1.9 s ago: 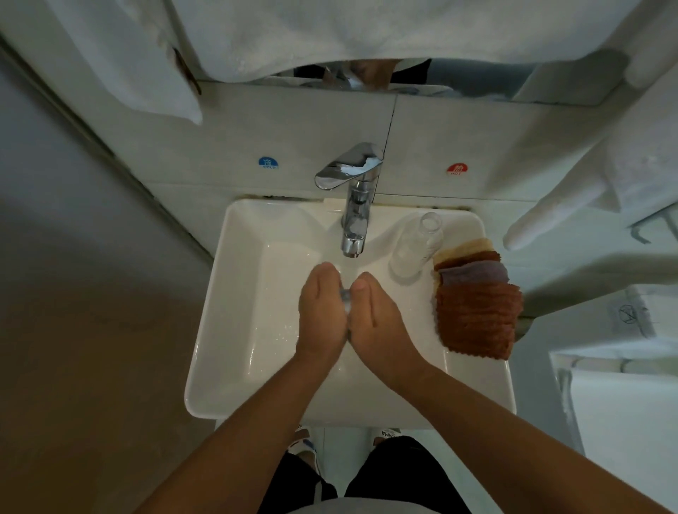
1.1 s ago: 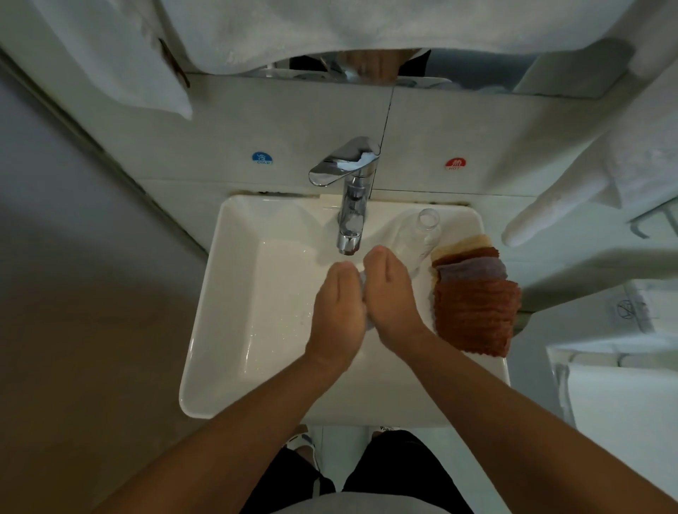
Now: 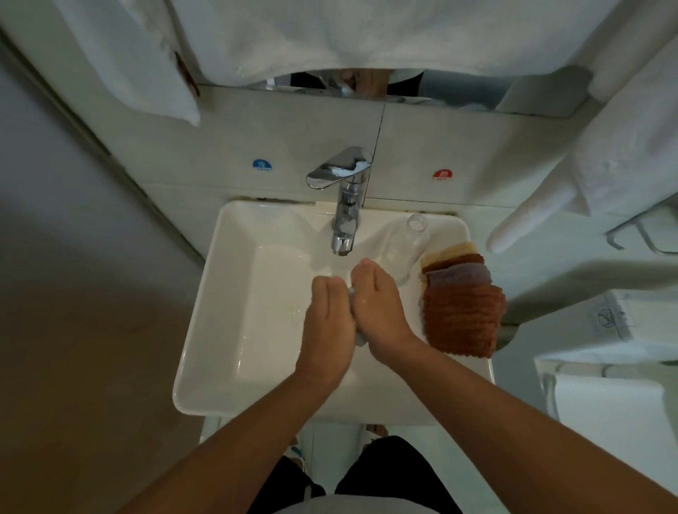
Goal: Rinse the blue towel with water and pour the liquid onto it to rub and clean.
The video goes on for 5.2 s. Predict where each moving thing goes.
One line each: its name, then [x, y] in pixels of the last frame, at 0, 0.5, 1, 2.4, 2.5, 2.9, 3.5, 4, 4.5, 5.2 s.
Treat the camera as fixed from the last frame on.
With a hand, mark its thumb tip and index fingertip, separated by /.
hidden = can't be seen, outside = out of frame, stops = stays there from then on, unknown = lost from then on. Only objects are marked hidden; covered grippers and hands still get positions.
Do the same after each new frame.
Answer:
small blue towel: [355, 313] [337, 286] [347, 296] [339, 295] [344, 298] [359, 291] [345, 294] [359, 291] [343, 299] [359, 304]
left hand: [341, 277]/[352, 296] [318, 252]/[328, 262] [325, 264]/[329, 272] [327, 273]/[340, 287] [328, 282]/[343, 293] [347, 271]/[358, 296] [327, 246]/[332, 264] [345, 273]/[357, 293] [328, 270]/[335, 284] [339, 273]/[349, 290]
right hand: [361, 266]/[354, 288] [357, 274]/[348, 261] [361, 271]/[345, 271] [347, 268]/[340, 289] [349, 263]/[342, 284] [362, 250]/[355, 262] [360, 264]/[350, 278] [371, 257]/[365, 273] [351, 280]/[349, 298] [366, 256]/[358, 276]

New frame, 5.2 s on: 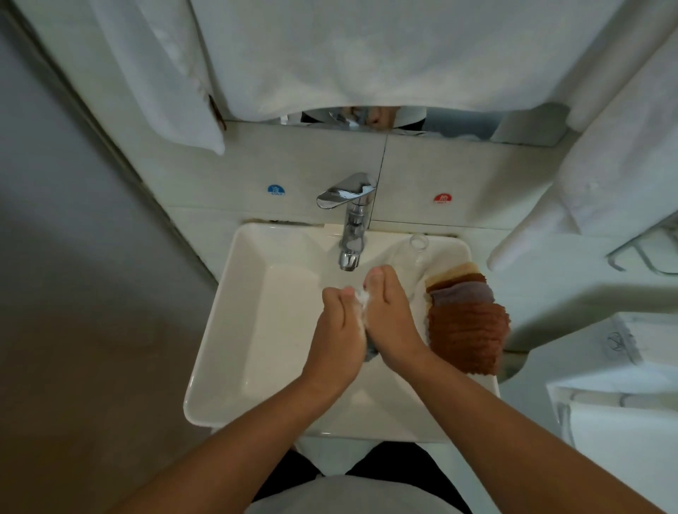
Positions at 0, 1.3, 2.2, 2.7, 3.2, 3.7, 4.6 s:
small blue towel: [364, 317] [365, 304] [358, 309] [344, 295] [332, 304] [354, 317] [348, 329]
left hand: [345, 287]/[355, 304] [326, 252]/[330, 230] [329, 234]/[338, 210] [334, 281]/[329, 290] [325, 277]/[329, 279] [354, 288]/[349, 294] [341, 290]/[342, 306]
right hand: [371, 271]/[364, 290] [351, 312]/[354, 292] [345, 316]/[349, 295] [329, 298]/[338, 277] [337, 275]/[342, 272] [358, 288]/[360, 299] [348, 285]/[348, 293]

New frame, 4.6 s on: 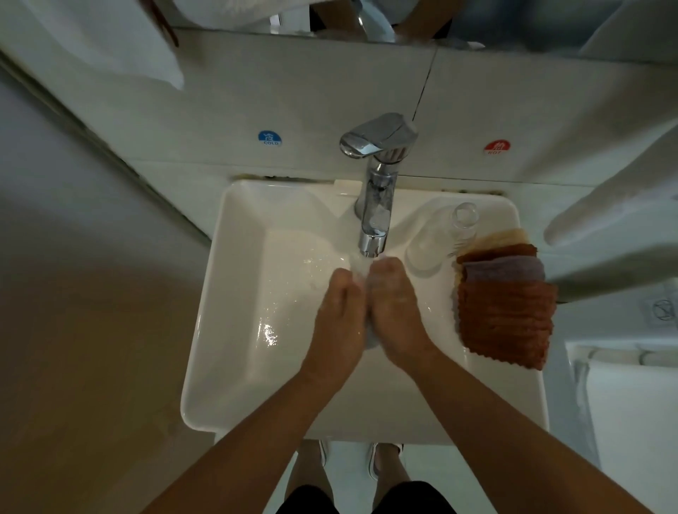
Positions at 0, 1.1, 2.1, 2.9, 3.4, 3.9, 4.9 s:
small blue towel: [370, 323] [359, 290] [358, 310] [345, 301] [343, 286] [359, 303] [347, 297]
left hand: [360, 276]/[362, 296] [343, 259]/[350, 273] [361, 285]/[337, 280] [342, 271]/[343, 276] [335, 262]/[343, 270] [356, 269]/[361, 279] [331, 267]/[339, 274]
right hand: [368, 266]/[367, 276] [365, 268]/[360, 284] [347, 316]/[366, 289] [358, 283]/[353, 286] [345, 270]/[350, 278] [357, 261]/[361, 266] [353, 276]/[357, 282]

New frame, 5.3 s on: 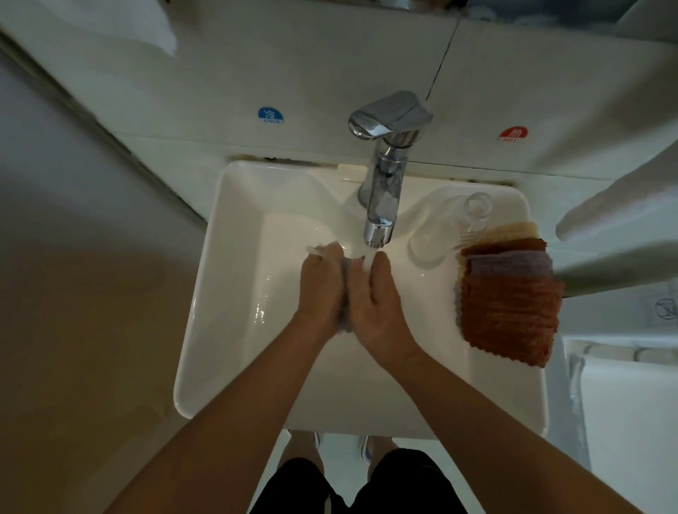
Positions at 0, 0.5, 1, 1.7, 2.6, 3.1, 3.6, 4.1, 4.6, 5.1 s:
small blue towel: [345, 297] [366, 299] [376, 294] [373, 293] [361, 288] [363, 290] [350, 268] [371, 290] [357, 276] [356, 281]
left hand: [333, 241]/[347, 255] [356, 258]/[359, 274] [367, 265]/[370, 280] [361, 268]/[367, 280] [334, 241]/[344, 251] [343, 257]/[344, 253] [337, 235]/[346, 249] [364, 262]/[366, 273] [349, 248]/[349, 258] [349, 254]/[351, 262]
right hand: [353, 259]/[352, 275] [375, 241]/[375, 260] [392, 243]/[385, 261] [385, 250]/[370, 266] [376, 252]/[356, 261] [386, 248]/[378, 258] [354, 253]/[350, 262] [375, 243]/[369, 255] [365, 259]/[354, 268] [361, 254]/[353, 265]

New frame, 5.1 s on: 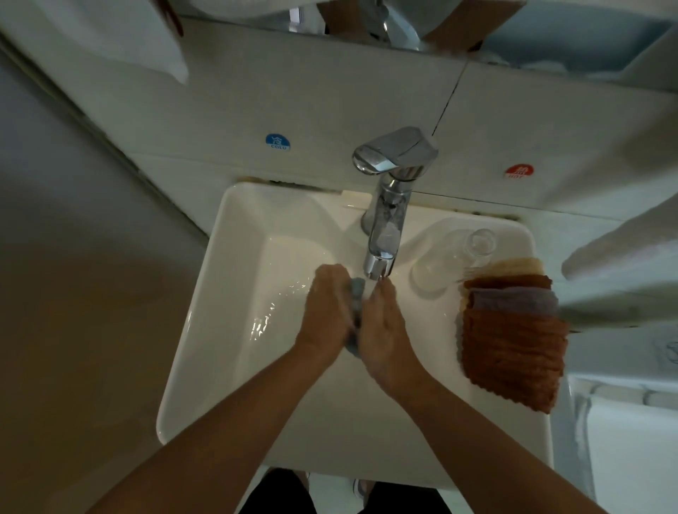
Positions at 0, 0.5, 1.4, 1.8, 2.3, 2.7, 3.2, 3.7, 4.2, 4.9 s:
small blue towel: [355, 309] [367, 330] [366, 307] [366, 324] [370, 327] [342, 310] [368, 317] [353, 305] [363, 316] [360, 317]
left hand: [349, 281]/[350, 289] [341, 292]/[354, 316] [347, 282]/[358, 290] [356, 272]/[365, 285] [361, 286]/[370, 299] [329, 270]/[340, 284] [364, 300]/[358, 291] [338, 280]/[356, 284] [349, 288]/[354, 294] [348, 293]/[358, 308]
right hand: [361, 283]/[352, 293] [376, 301]/[363, 310] [371, 294]/[371, 278] [375, 276]/[365, 287] [382, 278]/[375, 299] [364, 279]/[353, 303] [373, 305]/[387, 290] [360, 313]/[367, 287] [382, 293]/[378, 288] [372, 276]/[371, 285]

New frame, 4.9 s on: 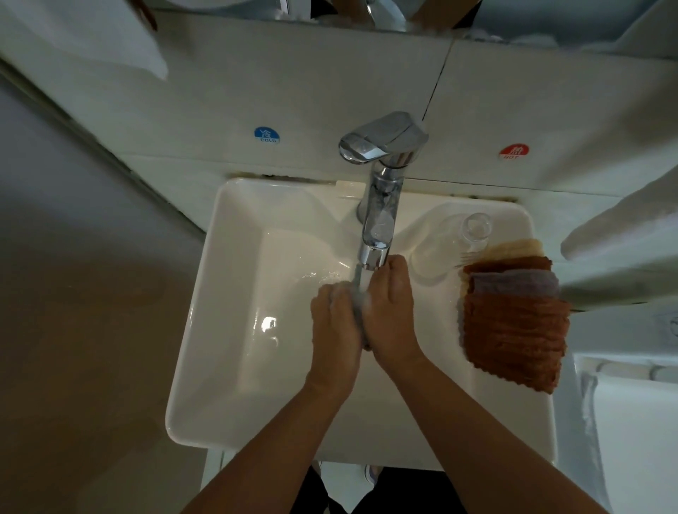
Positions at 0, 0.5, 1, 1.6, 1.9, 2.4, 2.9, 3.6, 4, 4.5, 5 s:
small blue towel: [359, 307] hidden hidden [380, 304] [374, 304] [407, 341] [427, 319] [392, 321] [363, 325] [361, 319] [359, 313]
left hand: [347, 284]/[357, 299] [349, 264]/[350, 271] [362, 276]/[364, 280] [385, 294]/[383, 290] [376, 286]/[377, 290] [383, 315]/[375, 290] [335, 225]/[350, 152] [369, 305]/[382, 301] [359, 292]/[366, 313] [348, 291]/[354, 314] [380, 309]/[350, 282]
right hand: [369, 266]/[368, 274] [351, 281]/[350, 287] [346, 282]/[341, 280] [386, 258]/[379, 271] [372, 265]/[368, 273] [408, 328]/[409, 307] [428, 313]/[438, 287] [408, 296]/[413, 280] [380, 290]/[367, 323] [362, 279]/[360, 311] [383, 286]/[374, 294]

